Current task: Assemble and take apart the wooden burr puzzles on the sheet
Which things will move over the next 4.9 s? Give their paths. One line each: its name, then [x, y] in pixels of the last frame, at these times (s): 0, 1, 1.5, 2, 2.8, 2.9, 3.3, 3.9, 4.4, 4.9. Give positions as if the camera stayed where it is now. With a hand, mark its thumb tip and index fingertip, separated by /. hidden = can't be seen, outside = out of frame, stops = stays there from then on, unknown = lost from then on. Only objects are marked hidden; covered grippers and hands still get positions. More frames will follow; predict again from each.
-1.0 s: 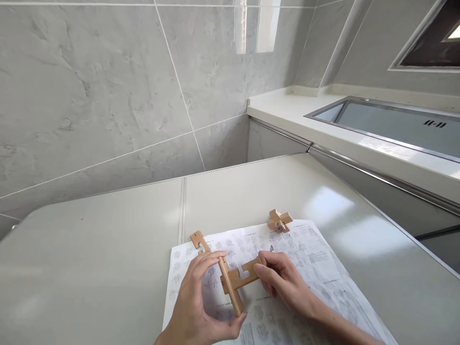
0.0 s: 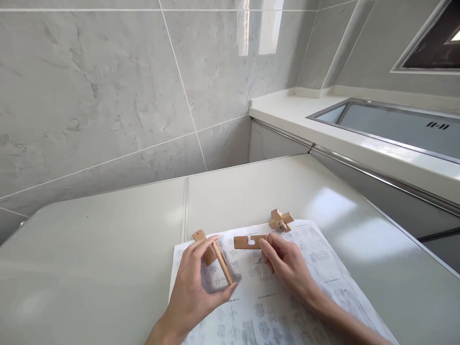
brown wooden slat with oval slot: [223, 263] [226, 257] [224, 255] [226, 258] [225, 271] [224, 271] [221, 269] [199, 255] [195, 255] [195, 255]
brown notched wooden slat: [251, 242] [247, 245] [246, 252] [242, 255] [237, 268] [237, 268] [231, 263] [207, 245] stops
brown notched wooden slat: [205, 247] [205, 247] [211, 262] [213, 272] [216, 280] [216, 280] [213, 280] [196, 268] [187, 265] [187, 265]
left hand: [231, 278]/[216, 239] [228, 271]/[222, 238] [227, 269]/[220, 239] [231, 273]/[225, 240] [237, 292]/[231, 245] [236, 292]/[231, 246] [234, 280]/[224, 243] [215, 254]/[198, 232] [234, 288]/[242, 285] [235, 290]/[243, 298]
right hand: [260, 239]/[273, 262] [256, 245]/[257, 247] [253, 253]/[255, 253] [251, 259]/[248, 257] [250, 273]/[238, 267] [251, 273]/[239, 267] [251, 271]/[239, 267] [252, 268]/[241, 266] [252, 257]/[247, 257] [264, 236]/[272, 227]

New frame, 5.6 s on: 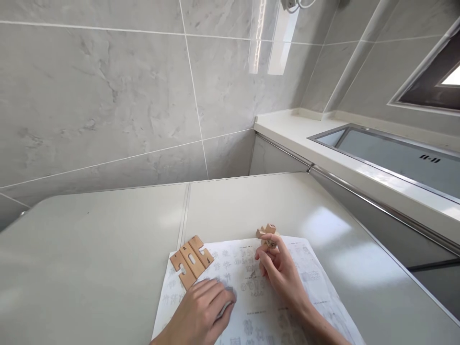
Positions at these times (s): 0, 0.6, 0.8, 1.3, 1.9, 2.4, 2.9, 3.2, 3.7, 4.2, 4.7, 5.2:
pale notched wooden block: [268, 237] [237, 283] [231, 301] [224, 302] [230, 317] [230, 315] [233, 312] [228, 304] [223, 294] [229, 292] [232, 298] [228, 292]
pale notched wooden block: hidden [230, 279] [222, 299] [231, 296] [235, 314] [236, 310] [237, 303] [237, 297] [239, 285] [203, 300] stops
pale notched wooden block: hidden [240, 270] [234, 287] [217, 295] [227, 307] [228, 305] [228, 296] [223, 287] [219, 278] [227, 279] [227, 287] [241, 267]
left hand: [229, 302]/[234, 310] [238, 324]/[231, 278] outside/[239, 279] [235, 340]/[232, 281] outside/[241, 303] outside/[242, 298] outside/[237, 289] [246, 328]/[232, 278] [238, 311]/[224, 269] [241, 311]/[225, 267] [246, 322]/[233, 273] [243, 312]/[226, 273]
right hand: [260, 250]/[261, 242] [253, 296]/[251, 303] [251, 326]/[249, 327] [238, 307]/[233, 301] [225, 325]/[241, 337] [236, 316]/[234, 326] [240, 310]/[233, 303] [232, 311]/[228, 291] [240, 291]/[239, 290] [249, 286]/[241, 271] [242, 292]/[235, 285] [251, 270]/[248, 273]

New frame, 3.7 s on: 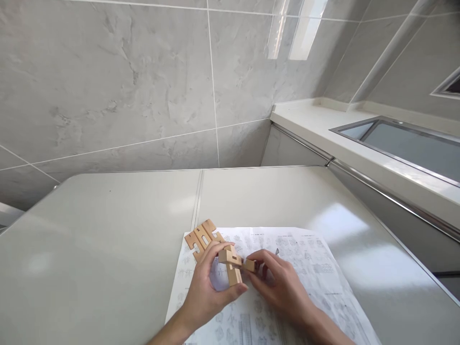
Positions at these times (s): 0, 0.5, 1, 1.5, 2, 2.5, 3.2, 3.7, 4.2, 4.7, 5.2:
pale notched wooden block: [234, 271] [239, 270] [242, 275] [238, 270] [238, 269] [224, 272] [203, 277] stops
pale notched wooden block: [249, 265] [213, 276] stops
pale notched wooden block: [230, 257] [237, 259] [238, 266] [252, 249] [252, 257] [233, 285] [221, 282] stops
left hand: [250, 286]/[236, 248] [251, 287]/[237, 248] [257, 297]/[245, 253] [253, 289]/[238, 252] [245, 276]/[238, 254] [241, 302]/[246, 258] [185, 221]/[184, 218] [184, 223]/[188, 218] [184, 223]/[189, 219] [185, 223]/[189, 218] [187, 222]/[189, 218]
right hand: [249, 271]/[248, 270] [259, 267]/[252, 253] [253, 272]/[246, 264] [263, 252]/[259, 255] [259, 261]/[263, 265] [244, 300]/[236, 298] [248, 280]/[255, 299] [246, 276]/[260, 296] [246, 277]/[260, 294] stops

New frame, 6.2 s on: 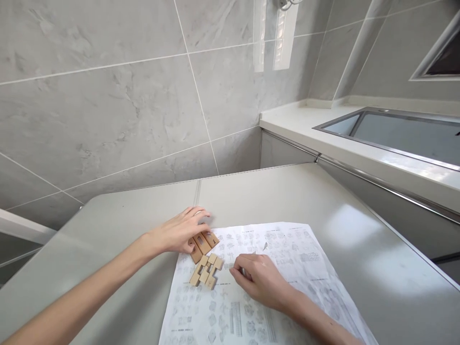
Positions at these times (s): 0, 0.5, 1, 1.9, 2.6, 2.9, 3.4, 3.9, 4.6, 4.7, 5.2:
brown wooden slat with oval slot: [203, 243] [202, 243] [199, 241] [253, 265] [260, 260] [262, 257] [254, 259] [258, 255] [261, 251] [260, 251] [253, 243]
brown notched wooden slat: [211, 238] [209, 236] [202, 232] [259, 252] [264, 249] [261, 247] [266, 261] [266, 249] [245, 248] [245, 249] [236, 244]
brown notched wooden slat: [195, 252] [195, 251] [197, 251] [248, 277] [268, 251] [267, 251] [268, 253] [271, 251] [266, 250] [265, 250] [268, 241]
left hand: [191, 241]/[209, 236] [190, 249]/[200, 241] [193, 247]/[186, 242] [243, 272]/[237, 262] [259, 285]/[261, 286] [264, 313]/[262, 316] [243, 264]/[240, 276] [261, 266]/[252, 268] [255, 247]/[253, 257] [257, 249]/[255, 256] [247, 241]/[249, 245]
right hand: [236, 267]/[249, 280] [236, 268]/[249, 281] [236, 269]/[249, 281] [254, 229]/[233, 250] [255, 227]/[241, 236] [257, 226]/[242, 229] [255, 229]/[245, 228] [263, 223]/[254, 223] [264, 223]/[251, 221] [264, 223]/[252, 221] [268, 219]/[257, 223]

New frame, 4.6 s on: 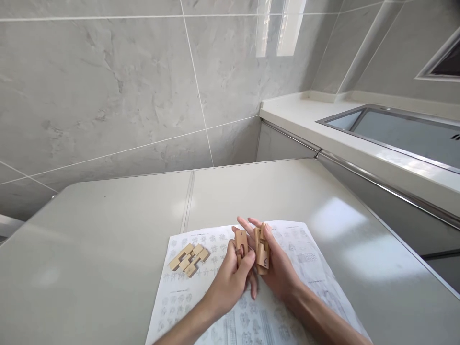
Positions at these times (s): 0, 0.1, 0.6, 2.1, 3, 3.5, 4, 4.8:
brown wooden slat with oval slot: [258, 251] [257, 251] [250, 241] [242, 232] [244, 233] [246, 234] [248, 233] [239, 231]
brown notched wooden slat: [241, 247] [241, 248] [231, 242] [230, 250] [234, 251] [236, 253] [236, 252] [228, 251]
brown notched wooden slat: [264, 250] [263, 250] [265, 240] [249, 241] [250, 242] [250, 243] [249, 242] [245, 244]
left hand: [254, 248]/[251, 258] [256, 251]/[253, 257] [246, 242]/[246, 245] [239, 241]/[245, 224] [242, 245]/[249, 225] [244, 246]/[254, 227] [242, 248]/[249, 229] [233, 243]/[239, 227]
right hand: [264, 222]/[249, 218] [265, 222]/[250, 219] [268, 218]/[255, 221] [245, 242]/[251, 259] [244, 243]/[253, 259] [245, 243]/[252, 259] [244, 243]/[251, 260] [240, 249]/[250, 266]

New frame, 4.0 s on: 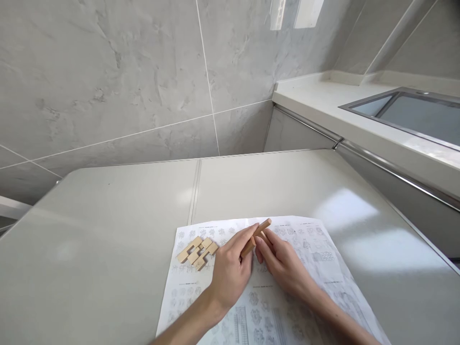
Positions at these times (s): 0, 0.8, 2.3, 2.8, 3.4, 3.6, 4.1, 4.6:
brown wooden slat with oval slot: [262, 228] [252, 225] [261, 233] [263, 227] [273, 219] stops
brown notched wooden slat: [248, 247] [239, 246] [245, 251] [244, 249] [241, 245] [242, 250] [261, 248] [258, 255]
brown notched wooden slat: [262, 238] [257, 239] [259, 237] [264, 229] [276, 225] stops
left hand: [254, 243]/[262, 224] [245, 238]/[252, 221] [253, 244]/[263, 229] [253, 241]/[250, 224] [240, 227]/[253, 224] [243, 229]/[249, 235] [265, 248]/[265, 255] [269, 258]/[258, 261]
right hand: [256, 238]/[264, 256] [253, 245]/[263, 263] [252, 245]/[273, 259] [259, 232]/[265, 253] [276, 219]/[273, 240] stops

